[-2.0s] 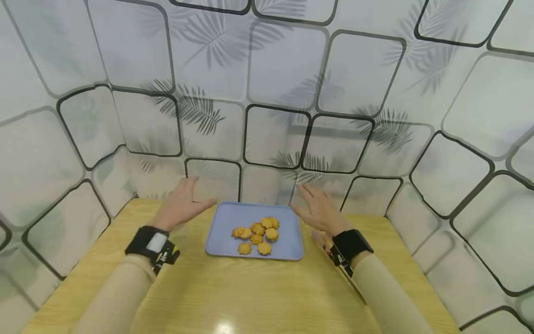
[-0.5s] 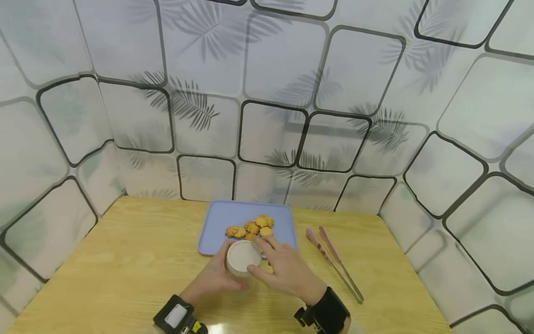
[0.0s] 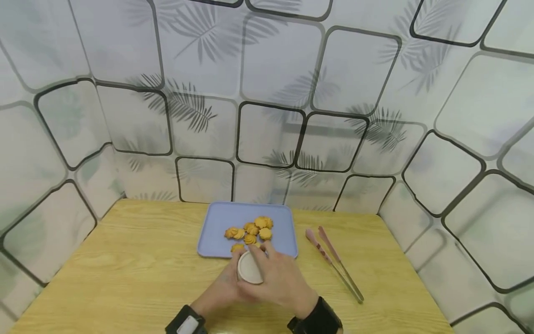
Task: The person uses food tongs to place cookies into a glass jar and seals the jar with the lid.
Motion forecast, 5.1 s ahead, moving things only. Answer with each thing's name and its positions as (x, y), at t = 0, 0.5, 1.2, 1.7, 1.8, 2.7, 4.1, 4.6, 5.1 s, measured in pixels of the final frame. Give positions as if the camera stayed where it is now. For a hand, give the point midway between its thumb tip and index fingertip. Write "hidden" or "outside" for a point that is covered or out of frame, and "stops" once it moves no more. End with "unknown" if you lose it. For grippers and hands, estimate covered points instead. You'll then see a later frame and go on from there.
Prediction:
clear glass jar: (249, 274) (254, 280) (253, 286) stops
white round jar lid: (253, 266) (252, 268) (253, 271) (257, 270) (256, 270) (270, 270) (304, 296) stops
pink-tipped food tongs: (335, 262) (335, 262) (335, 262) (335, 262) (335, 262) (335, 262) (333, 261) (332, 260) (296, 266)
right hand: (242, 263) (247, 261) (239, 274) (268, 259) (266, 255) (262, 270) (326, 261) (335, 267) (301, 268)

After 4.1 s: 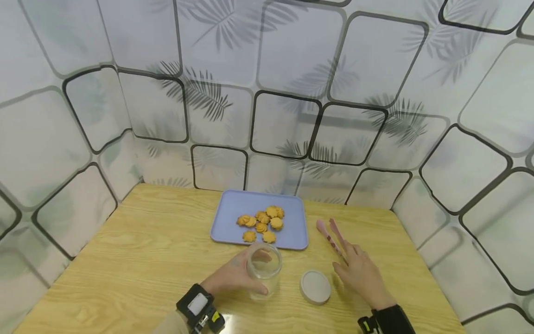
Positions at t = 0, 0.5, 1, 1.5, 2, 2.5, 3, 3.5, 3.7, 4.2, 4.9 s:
pink-tipped food tongs: (344, 253) (343, 253) (306, 256) (297, 252) (301, 248) (307, 265) (303, 272) stops
golden flower-shaped cookie: (269, 237) (269, 237) (269, 237) (269, 235) (273, 229) (273, 242) (265, 252) stops
right hand: (337, 253) (345, 260) (311, 259) (300, 258) (306, 259) (315, 275) (309, 281) stops

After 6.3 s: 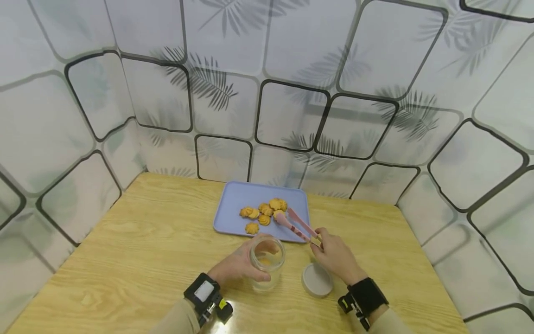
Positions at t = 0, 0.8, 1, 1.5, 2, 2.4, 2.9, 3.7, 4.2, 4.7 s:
pink-tipped food tongs: (310, 237) (308, 238) (311, 240) (315, 251) (310, 271) (309, 271) (316, 259) (308, 235) (307, 236) (310, 245)
golden flower-shaped cookie: (279, 214) (279, 217) (280, 217) (277, 221) (268, 247) (265, 247) hidden hidden hidden hidden
right hand: (313, 238) (311, 239) (312, 244) (319, 256) (315, 272) (314, 272) (317, 261) (308, 236) (304, 238) (312, 248)

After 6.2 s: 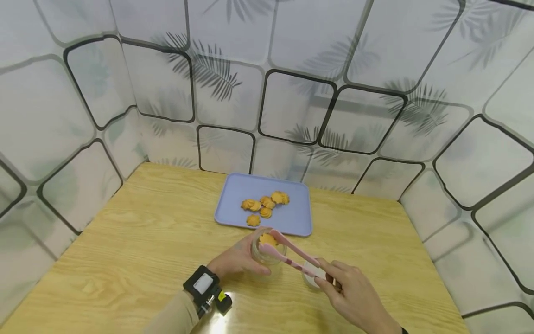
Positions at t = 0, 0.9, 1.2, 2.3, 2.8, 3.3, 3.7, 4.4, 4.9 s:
pink-tipped food tongs: (308, 264) (309, 265) (309, 239) (283, 230) (292, 234) (313, 235) (313, 253) (310, 263) (310, 263)
golden flower-shaped cookie: (254, 220) (254, 220) (254, 220) (252, 217) (260, 217) (279, 212) (271, 233) (267, 242) (266, 243)
right hand: (315, 269) (314, 266) (310, 242) (286, 235) (295, 236) (316, 239) (319, 257) (317, 264) (316, 266)

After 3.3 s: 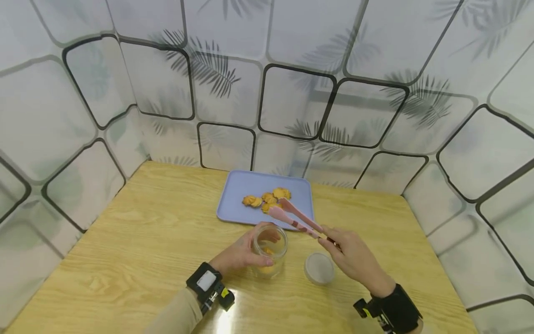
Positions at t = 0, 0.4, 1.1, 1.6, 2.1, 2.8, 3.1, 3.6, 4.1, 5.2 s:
pink-tipped food tongs: (314, 230) (314, 249) (311, 258) (311, 259) (311, 258) (322, 226) (312, 216) (302, 213) (302, 214) (317, 240)
golden flower-shaped cookie: (279, 208) (271, 229) (267, 238) (266, 239) (269, 242) hidden hidden hidden hidden hidden
golden flower-shaped cookie: (279, 193) (279, 193) (279, 193) (279, 193) (279, 193) (279, 193) (279, 193) (280, 194) (280, 194) (282, 215)
right hand: (317, 234) (320, 252) (318, 260) (317, 261) (316, 260) (322, 230) (312, 223) (303, 217) (303, 220) (322, 246)

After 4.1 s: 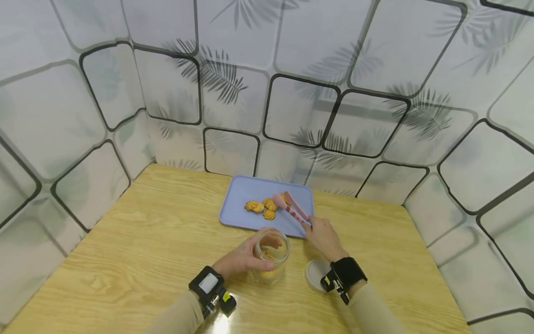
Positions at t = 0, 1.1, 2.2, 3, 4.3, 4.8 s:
pink-tipped food tongs: (304, 220) (319, 245) (312, 267) (311, 267) (300, 221) (297, 221)
golden flower-shaped cookie: (283, 199) (285, 219) (272, 243) hidden hidden hidden
right hand: (305, 226) (324, 251) (317, 272) (317, 271) (301, 227) (298, 226)

